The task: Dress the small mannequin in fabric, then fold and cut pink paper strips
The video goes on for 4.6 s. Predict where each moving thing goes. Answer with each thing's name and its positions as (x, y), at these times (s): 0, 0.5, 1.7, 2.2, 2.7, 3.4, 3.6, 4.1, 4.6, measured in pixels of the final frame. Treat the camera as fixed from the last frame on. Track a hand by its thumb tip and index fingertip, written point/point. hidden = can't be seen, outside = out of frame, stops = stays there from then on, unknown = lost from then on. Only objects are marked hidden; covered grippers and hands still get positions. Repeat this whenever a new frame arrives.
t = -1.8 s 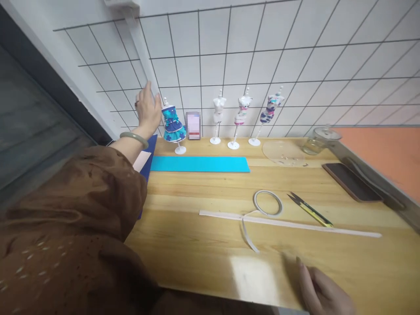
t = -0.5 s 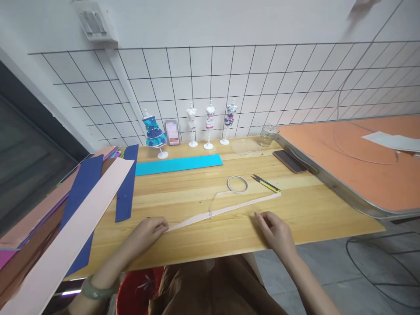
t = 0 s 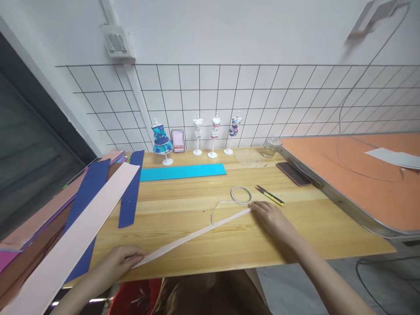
narrow pale pink paper strip: (199, 233) (194, 251) (244, 182) (230, 175) (239, 184) stops
small mannequin with blue, pink and white scraps: (234, 129) (234, 129) (234, 129) (234, 129) (233, 128) (201, 149) (188, 167) (173, 171) (183, 173)
left hand: (147, 255)/(149, 263) (127, 266)/(129, 276) (198, 176)/(198, 177) (197, 175)/(197, 177) (196, 174)/(194, 182) (201, 171)/(207, 174) (201, 183)/(205, 184) (181, 185)/(185, 184) (187, 188)/(190, 187)
right hand: (261, 213)/(251, 206) (266, 230)/(266, 237) (292, 184)/(292, 184) (239, 151)/(241, 149) (227, 142)/(229, 145) (205, 177)/(212, 183) (197, 193)/(205, 200) (213, 200)/(217, 209) (269, 200)/(266, 193)

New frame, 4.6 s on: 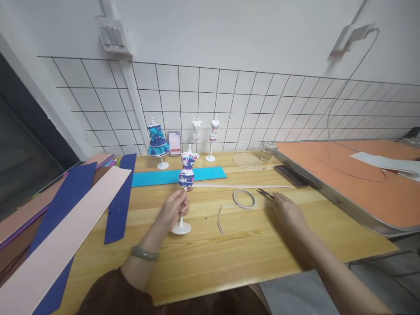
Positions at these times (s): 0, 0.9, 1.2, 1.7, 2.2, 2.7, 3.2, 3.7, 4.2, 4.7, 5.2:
small mannequin with blue, pink and white scraps: (187, 174) (188, 180) (186, 179) (187, 180) (188, 183) stops
yellow and black thread snips: (269, 196) (211, 204) (201, 199) (203, 199) stops
left hand: (189, 192)/(191, 191) (191, 195)/(196, 197) (193, 194)/(192, 203) (194, 194)/(195, 202) (196, 196)/(196, 204) (195, 196)/(198, 199) (197, 197)/(200, 202) (198, 198)/(199, 207) stops
right hand: (273, 203)/(269, 196) (209, 209)/(208, 203) (202, 205)/(202, 196) (204, 205)/(203, 198) (203, 206)/(203, 198) (205, 205)/(205, 198) (206, 205)/(205, 198) (204, 204)/(204, 200) (203, 203)/(201, 201) (202, 201)/(200, 202) (206, 204)/(205, 196)

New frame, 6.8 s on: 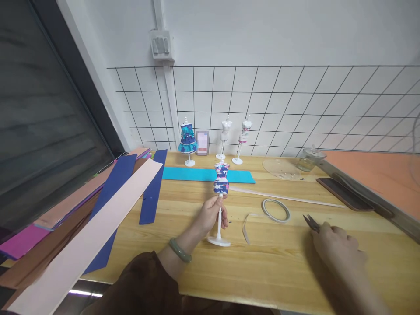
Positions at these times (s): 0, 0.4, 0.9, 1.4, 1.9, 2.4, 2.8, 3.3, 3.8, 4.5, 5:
small mannequin with blue, pink and white scraps: (221, 181) (222, 180) (223, 181) (224, 182) (223, 181) (223, 181) (224, 181) (233, 181) (226, 179) stops
left hand: (225, 197)/(228, 197) (225, 197)/(227, 202) (225, 200)/(227, 207) (226, 202)/(226, 211) (226, 202)/(226, 210) (226, 202)/(226, 210) (225, 201)/(225, 209) (225, 202)/(229, 202) (225, 201)/(227, 207) (227, 201)/(229, 206) (225, 202)/(225, 210)

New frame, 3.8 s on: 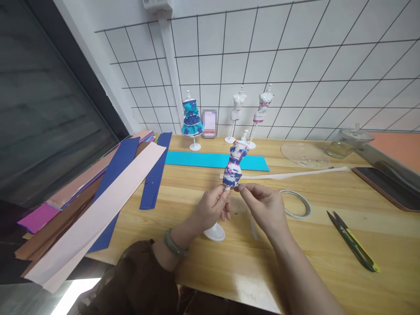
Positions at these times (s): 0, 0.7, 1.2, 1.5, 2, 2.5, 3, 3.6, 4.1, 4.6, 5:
small mannequin with blue, pink and white scraps: (234, 167) (236, 168) (236, 168) (236, 168) (235, 167) (226, 159) (232, 164) (229, 171) stops
left hand: (231, 192)/(232, 199) (232, 193)/(235, 199) (230, 194)/(230, 202) (230, 192)/(232, 200) (228, 189)/(230, 193) (221, 184)/(222, 187) (222, 187)/(225, 186) (226, 194)/(227, 201) (227, 194)/(230, 199) (228, 194)/(231, 197) (227, 193)/(232, 194)

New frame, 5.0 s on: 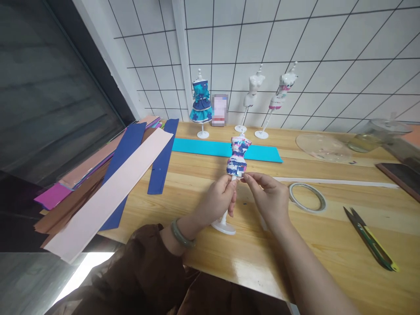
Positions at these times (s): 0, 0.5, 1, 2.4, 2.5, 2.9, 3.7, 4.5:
small mannequin with blue, pink and white scraps: (238, 160) (235, 158) (236, 155) (251, 154) (253, 154) (252, 154) (252, 155) (256, 157)
right hand: (246, 177)/(244, 176) (246, 175)/(243, 175) (244, 177)/(239, 174) (246, 178)/(248, 185) (246, 179)/(248, 185) (247, 179)/(247, 184) (246, 178)/(247, 182) (247, 179)/(251, 182)

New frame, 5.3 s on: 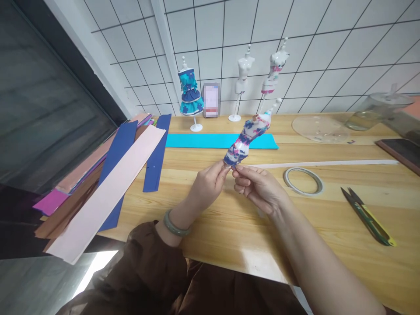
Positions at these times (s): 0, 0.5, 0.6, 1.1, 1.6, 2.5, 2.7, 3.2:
small mannequin with blue, pink and white scraps: (243, 144) (248, 147) (247, 147) (239, 142) (249, 149) (244, 145) (243, 144) (250, 153)

